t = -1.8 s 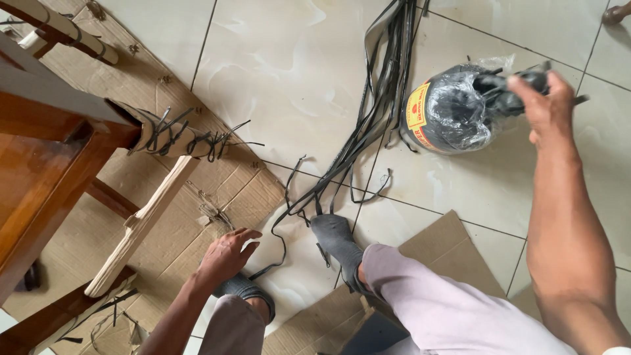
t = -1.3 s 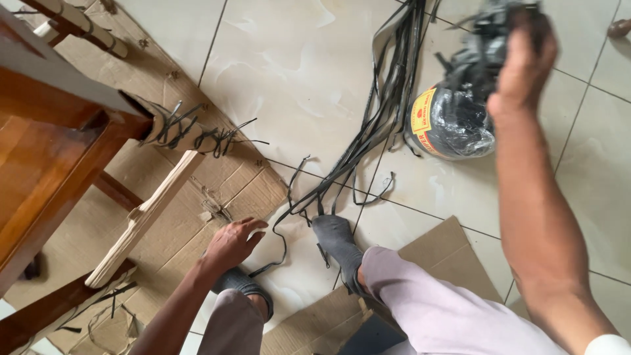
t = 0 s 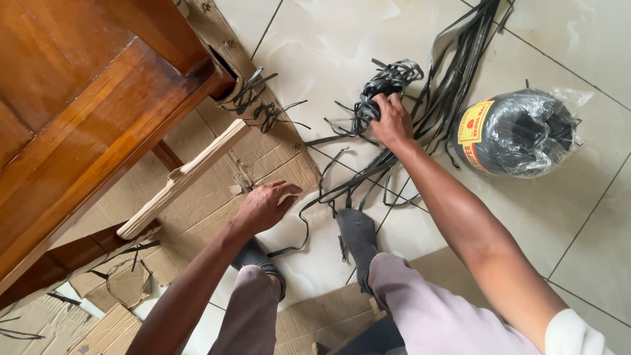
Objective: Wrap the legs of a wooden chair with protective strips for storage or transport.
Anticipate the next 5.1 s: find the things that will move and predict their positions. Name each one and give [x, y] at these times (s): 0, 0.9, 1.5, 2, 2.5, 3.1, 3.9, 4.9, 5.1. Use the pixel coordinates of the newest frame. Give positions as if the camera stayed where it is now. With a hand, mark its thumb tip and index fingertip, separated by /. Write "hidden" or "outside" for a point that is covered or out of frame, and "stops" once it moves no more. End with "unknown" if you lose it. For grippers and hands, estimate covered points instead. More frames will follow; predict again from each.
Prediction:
tangled bundle of black plastic strips: [385, 92] [301, 94] [311, 92] [358, 82] [365, 76] stops
short black plastic strip: hidden hidden hidden hidden hidden [389, 97] [439, 27] [293, 151] [289, 150]
left hand: [295, 198]/[299, 191] [299, 103]/[291, 91] [316, 111]/[312, 103] [335, 121]/[326, 105] [319, 137]/[316, 128] [316, 151]/[319, 149] [321, 148]/[326, 141] [296, 144]/[307, 143] [297, 149]/[306, 153]
right hand: [374, 125]/[376, 101] [361, 142]/[364, 143] [386, 104]/[392, 93] [389, 89]/[385, 65] [380, 132]/[373, 124] [383, 92]/[388, 97] [449, 38]/[448, 45] [395, 95]/[405, 83] [327, 130]/[322, 125]

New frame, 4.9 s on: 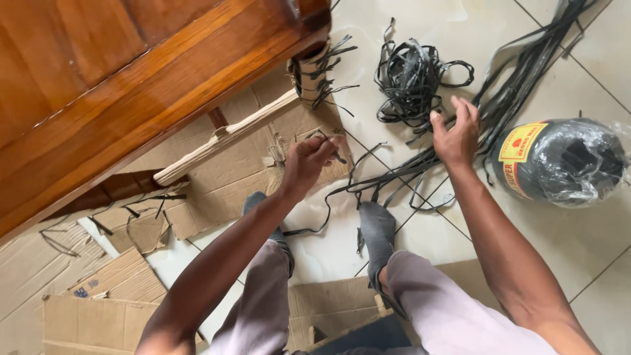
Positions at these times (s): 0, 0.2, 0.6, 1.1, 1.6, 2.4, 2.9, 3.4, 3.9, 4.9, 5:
short black plastic strip: [328, 146] [324, 144] [294, 156] [270, 140] [318, 154] [311, 154] [309, 153] [314, 155] [300, 115] [299, 121] [297, 125]
left hand: [333, 140]/[342, 140] [333, 144]/[339, 151] [284, 149]/[293, 149] [280, 145]/[284, 143] [270, 104]/[264, 102] [288, 120]/[286, 108] [290, 109]/[285, 99] [293, 107]/[289, 97] [287, 111]/[287, 106] [288, 115]/[287, 109] [290, 117]/[290, 114]
right hand: [435, 111]/[447, 101] [366, 132]/[361, 127] [318, 169]/[316, 167] [286, 158]/[283, 145] [331, 162]/[334, 167] [312, 124]/[307, 119] [308, 125]/[302, 117] [308, 125]/[301, 120] [297, 112]/[298, 122] [308, 130]/[305, 123] [304, 130]/[300, 122]

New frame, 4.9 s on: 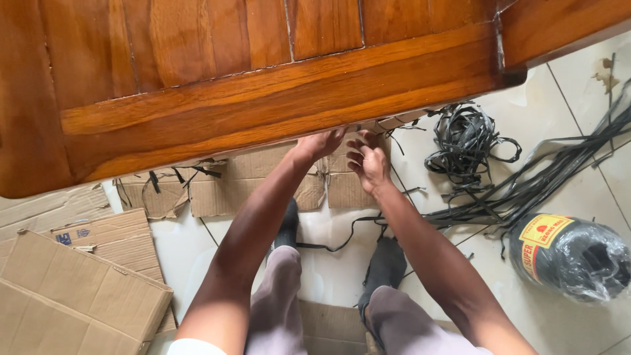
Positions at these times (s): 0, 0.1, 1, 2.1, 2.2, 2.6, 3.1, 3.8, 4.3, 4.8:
short black plastic strip: [356, 131] [350, 134] [348, 135] [362, 143] [362, 141] [357, 132] stops
left hand: [350, 123]/[348, 116] [347, 124]/[346, 121] [339, 124]/[341, 117] [346, 135]/[351, 121] [350, 134]/[352, 119] [354, 130]/[352, 121] [354, 131]/[353, 122] [343, 129]/[352, 122] [355, 128]/[355, 116] [350, 127]/[350, 122]
right hand: [361, 142]/[360, 135] [356, 141]/[353, 132] [354, 135]/[348, 133] [368, 152]/[368, 155] [369, 149]/[372, 152] [358, 141]/[362, 139] [359, 136]/[369, 132] stops

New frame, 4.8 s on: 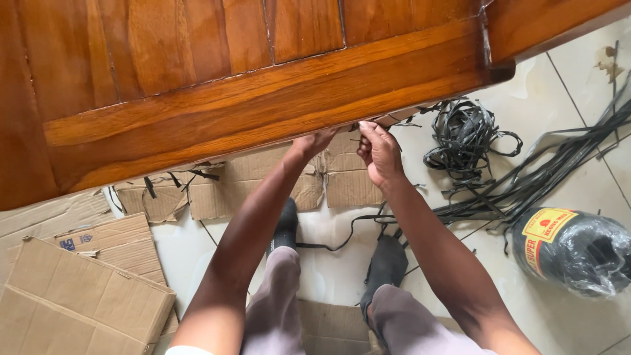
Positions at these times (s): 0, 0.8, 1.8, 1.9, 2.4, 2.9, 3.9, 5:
short black plastic strip: [356, 127] [354, 131] [341, 125] [345, 124] [346, 127] [345, 127] [343, 126] [357, 117]
left hand: [347, 123]/[348, 118] [337, 114]/[334, 104] [343, 124]/[340, 116] [347, 126]/[339, 115] [348, 124]/[345, 117] [344, 121]/[340, 117] [334, 124]/[333, 120] [353, 123]/[332, 109]
right hand: [364, 127]/[362, 128] [358, 140]/[354, 142] [345, 135]/[345, 127] [349, 130]/[350, 123] [350, 126]/[354, 122] [350, 128]/[352, 125] [350, 127]/[349, 129] [373, 153]/[374, 155]

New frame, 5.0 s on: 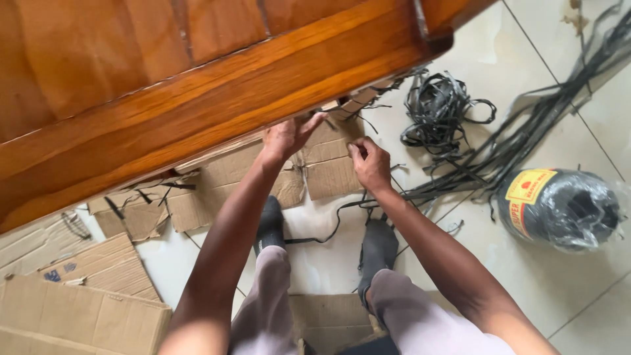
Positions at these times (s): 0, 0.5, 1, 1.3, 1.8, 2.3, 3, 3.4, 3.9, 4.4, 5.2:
short black plastic strip: hidden hidden [444, 136] [353, 153] [319, 165] [300, 155] [291, 134] stops
left hand: [327, 118]/[306, 106] [324, 115]/[311, 105] [315, 122]/[308, 108] [354, 154]/[353, 145] [284, 115]/[268, 111] [293, 115]/[289, 111] [279, 117]/[280, 115] [285, 120]/[286, 111] [281, 123]/[282, 116] [283, 120]/[284, 116] [287, 120]/[284, 115]
right hand: [351, 145]/[353, 148] [462, 133]/[478, 125] [448, 133]/[433, 138] [350, 162]/[352, 167] [332, 171]/[335, 180] [299, 126]/[294, 124] [290, 137]/[287, 141] [303, 100]/[305, 89] [316, 114]/[310, 127] [292, 132]/[288, 131] [295, 142]/[286, 130]

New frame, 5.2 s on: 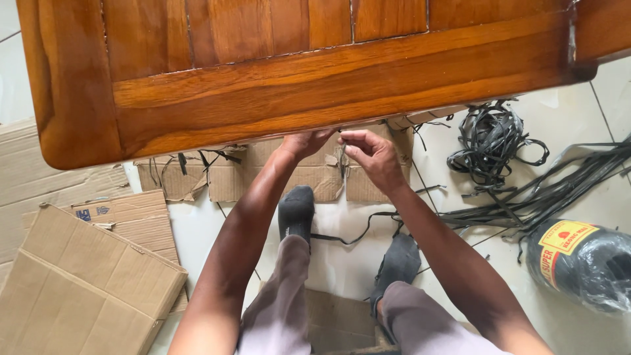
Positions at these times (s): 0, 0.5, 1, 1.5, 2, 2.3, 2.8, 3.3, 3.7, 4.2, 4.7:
short black plastic strip: [341, 141] [347, 129] [341, 130] [344, 132] [347, 134] [349, 135] [339, 132] hidden hidden hidden hidden
left hand: [339, 124]/[336, 118] [343, 127]/[341, 118] [341, 123]/[335, 116] [338, 124]/[337, 118] [319, 117]/[314, 101] [321, 120]/[321, 106] [333, 122]/[332, 118] [339, 120]/[335, 111] stops
right hand: [348, 150]/[341, 135] [352, 125]/[355, 121] [344, 128]/[347, 125] [353, 122]/[353, 129] [354, 132]/[352, 135] [353, 137]/[351, 138] [345, 129]/[338, 128] [350, 120]/[352, 121] [350, 119]/[352, 118] [348, 117]/[348, 119] [342, 119]/[349, 118]

